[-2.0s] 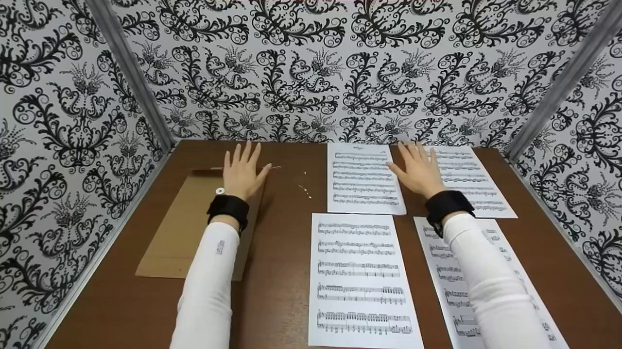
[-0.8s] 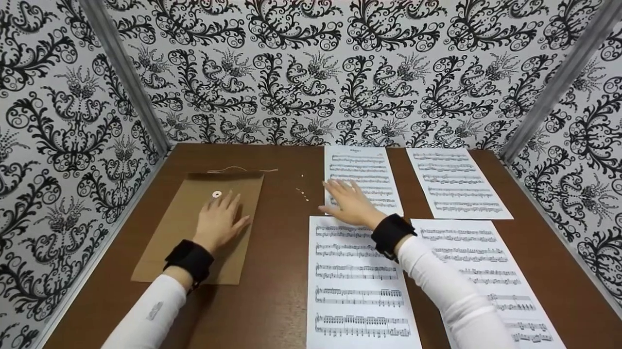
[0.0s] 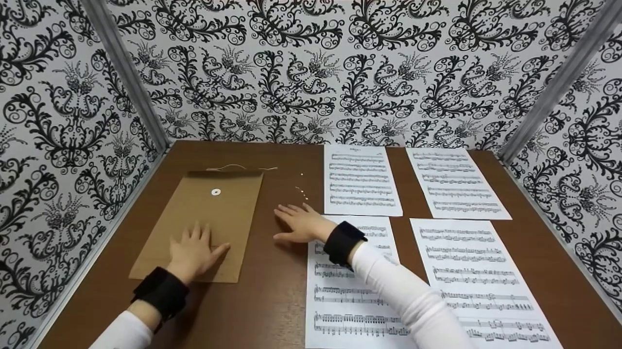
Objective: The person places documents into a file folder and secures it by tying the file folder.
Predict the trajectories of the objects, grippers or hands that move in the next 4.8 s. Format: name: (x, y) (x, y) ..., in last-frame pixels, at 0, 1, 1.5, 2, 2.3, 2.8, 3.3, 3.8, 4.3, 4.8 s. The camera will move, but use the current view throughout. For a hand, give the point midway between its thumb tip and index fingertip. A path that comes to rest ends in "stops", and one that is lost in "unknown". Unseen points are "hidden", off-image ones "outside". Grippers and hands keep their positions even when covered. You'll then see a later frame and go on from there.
brown paper file folder: (201, 223) (201, 223) (201, 225) (203, 226) (203, 227) (206, 228) (208, 230) (210, 233) stops
left hand: (220, 238) (211, 253) (210, 255) (208, 255) (207, 255) stops

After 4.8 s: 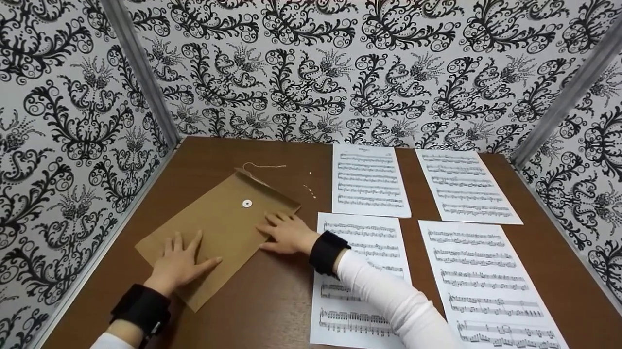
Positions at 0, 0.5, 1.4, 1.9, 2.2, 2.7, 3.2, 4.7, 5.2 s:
right hand: (258, 238) (267, 227) (268, 230) (268, 239) (268, 246) (265, 260) (260, 272) (265, 256) (282, 230)

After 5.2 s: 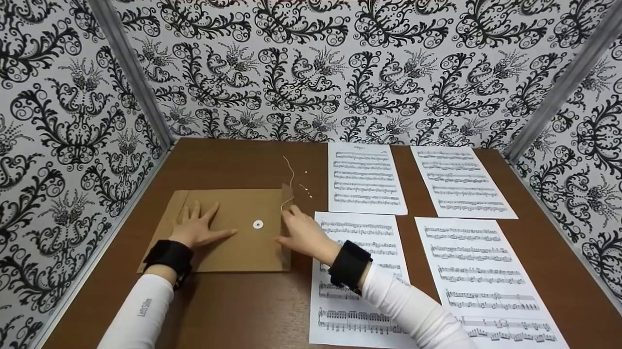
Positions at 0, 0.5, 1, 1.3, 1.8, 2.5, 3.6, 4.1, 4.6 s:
brown paper file folder: (221, 229) (220, 229) (221, 229) (221, 229) (222, 228) (226, 224) (227, 217) stops
right hand: (279, 230) (284, 236) (291, 236) (294, 238) (294, 233) (292, 220) (291, 213) stops

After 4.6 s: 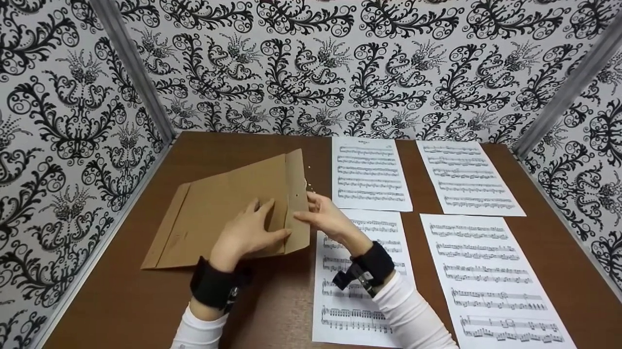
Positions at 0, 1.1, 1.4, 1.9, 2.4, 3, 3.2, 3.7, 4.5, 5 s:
brown paper file folder: (229, 212) (227, 216) (225, 217) (224, 220) (225, 216) (224, 215) (225, 216) (226, 221) (225, 227) (225, 220)
left hand: (282, 215) (275, 210) (268, 218) (268, 220) (264, 205) (260, 202) (263, 204) (276, 222) (282, 233) (283, 231)
right hand: (294, 208) (293, 211) (292, 216) (291, 220) (294, 217) (293, 217) (291, 216) (293, 219) (299, 220) (301, 220)

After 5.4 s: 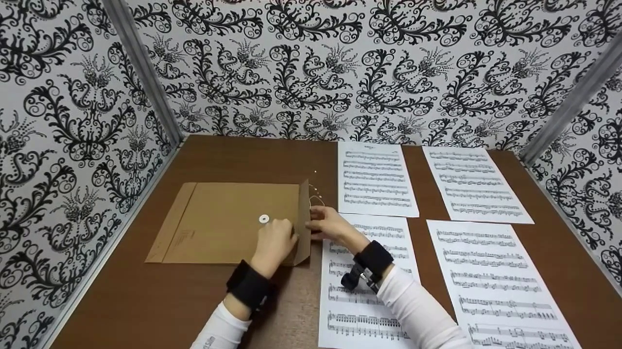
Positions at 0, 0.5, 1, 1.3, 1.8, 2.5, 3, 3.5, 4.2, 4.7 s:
left hand: (294, 238) (299, 241) (321, 244) (331, 259) (339, 296) stops
right hand: (308, 220) (318, 225) (346, 229) (367, 232) (401, 227) (412, 225) (413, 224) (404, 230) (390, 244) (390, 242)

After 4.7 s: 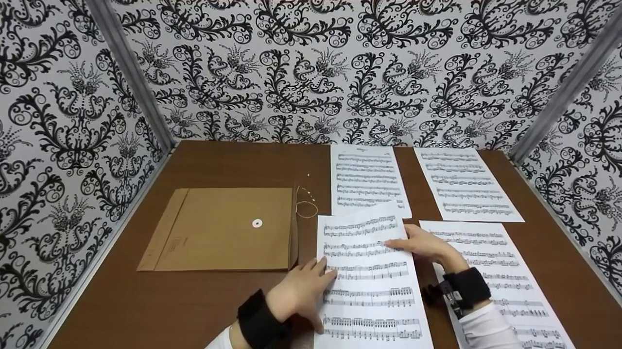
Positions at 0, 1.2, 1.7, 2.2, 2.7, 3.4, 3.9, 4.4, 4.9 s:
sheet of printed music: (369, 273) (376, 255) (378, 249) (377, 243) (372, 236) (366, 232) (360, 235) (352, 239) (348, 247)
left hand: (333, 303) (327, 286) (320, 288) (328, 264) (323, 243) (313, 234) (306, 235) (295, 232) (294, 234)
right hand: (383, 244) (397, 227) (402, 222) (405, 216) (404, 215) (406, 215) (410, 212) (408, 210) (402, 219)

